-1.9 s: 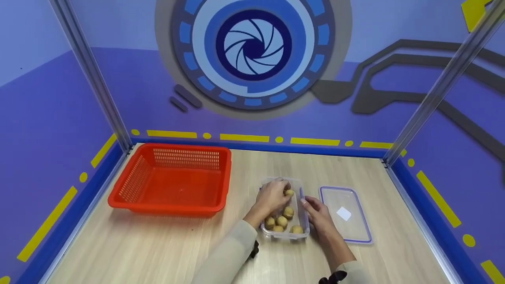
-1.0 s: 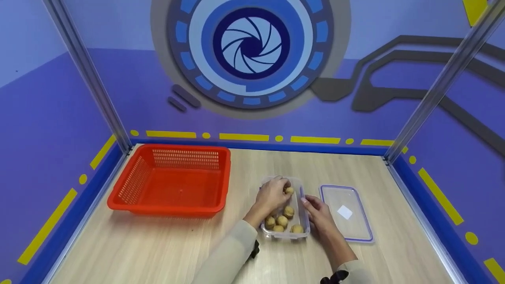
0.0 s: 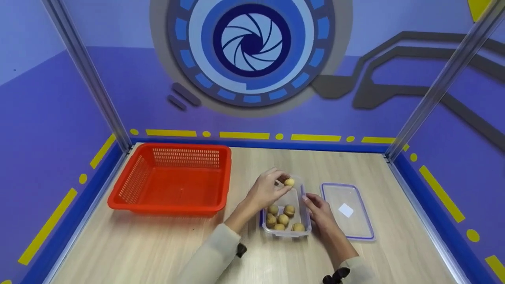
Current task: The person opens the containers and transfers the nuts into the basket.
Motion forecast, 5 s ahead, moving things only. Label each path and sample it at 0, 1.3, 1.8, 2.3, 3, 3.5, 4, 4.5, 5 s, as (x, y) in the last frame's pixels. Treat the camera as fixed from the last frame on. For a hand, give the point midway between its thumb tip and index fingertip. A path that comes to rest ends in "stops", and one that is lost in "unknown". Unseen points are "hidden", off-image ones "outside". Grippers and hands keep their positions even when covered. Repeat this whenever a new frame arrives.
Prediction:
small tan walnut: (290, 182) (207, 174) (207, 174) (207, 177) (208, 180) (209, 183) (210, 188) stops
left hand: (292, 185) (211, 176) (211, 177) (212, 179) (212, 183) (214, 185) (217, 173) (266, 183) (294, 201)

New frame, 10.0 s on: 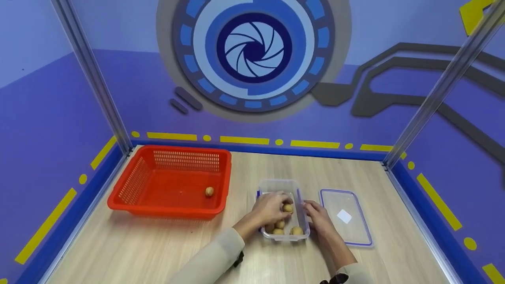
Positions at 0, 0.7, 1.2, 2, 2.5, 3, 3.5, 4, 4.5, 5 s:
large tan walnut: (287, 207) (288, 203) (273, 198) (235, 173) (215, 164) (214, 169) (215, 173) (216, 174) (215, 190) (215, 190)
left hand: (295, 211) (294, 207) (281, 202) (242, 176) (221, 166) (219, 171) (221, 174) (222, 175) (222, 171) (227, 168)

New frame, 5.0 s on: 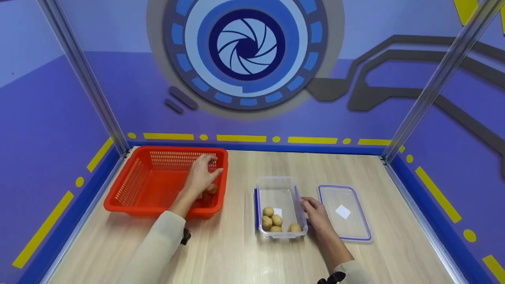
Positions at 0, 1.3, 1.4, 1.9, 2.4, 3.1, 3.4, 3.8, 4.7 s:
left hand: (224, 167) (278, 201) (279, 203) (278, 209) stops

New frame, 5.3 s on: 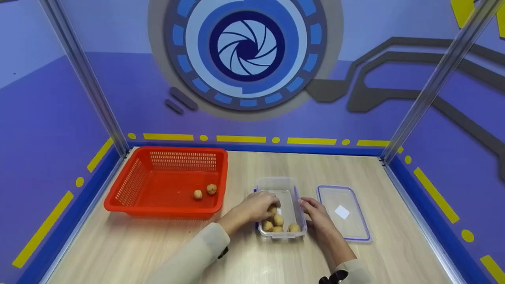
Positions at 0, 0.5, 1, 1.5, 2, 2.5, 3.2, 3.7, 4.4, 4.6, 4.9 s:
tan walnut: (272, 211) (274, 209) (277, 208) (264, 201) (238, 183) (215, 168) (211, 172) (212, 175) stops
left hand: (279, 213) (280, 211) (283, 212) (271, 205) (244, 185) (221, 170) (216, 172) (216, 176) stops

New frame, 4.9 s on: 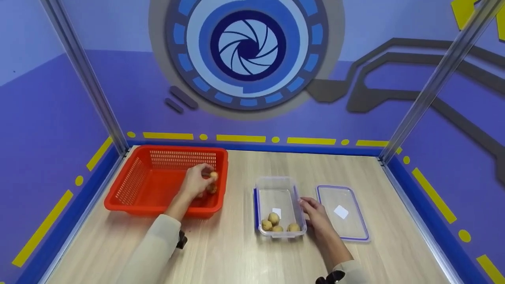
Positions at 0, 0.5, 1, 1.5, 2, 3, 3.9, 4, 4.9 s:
left hand: (219, 176) (219, 177) (219, 177) (219, 176) (218, 171) (270, 195) (284, 215) (283, 216) (279, 219)

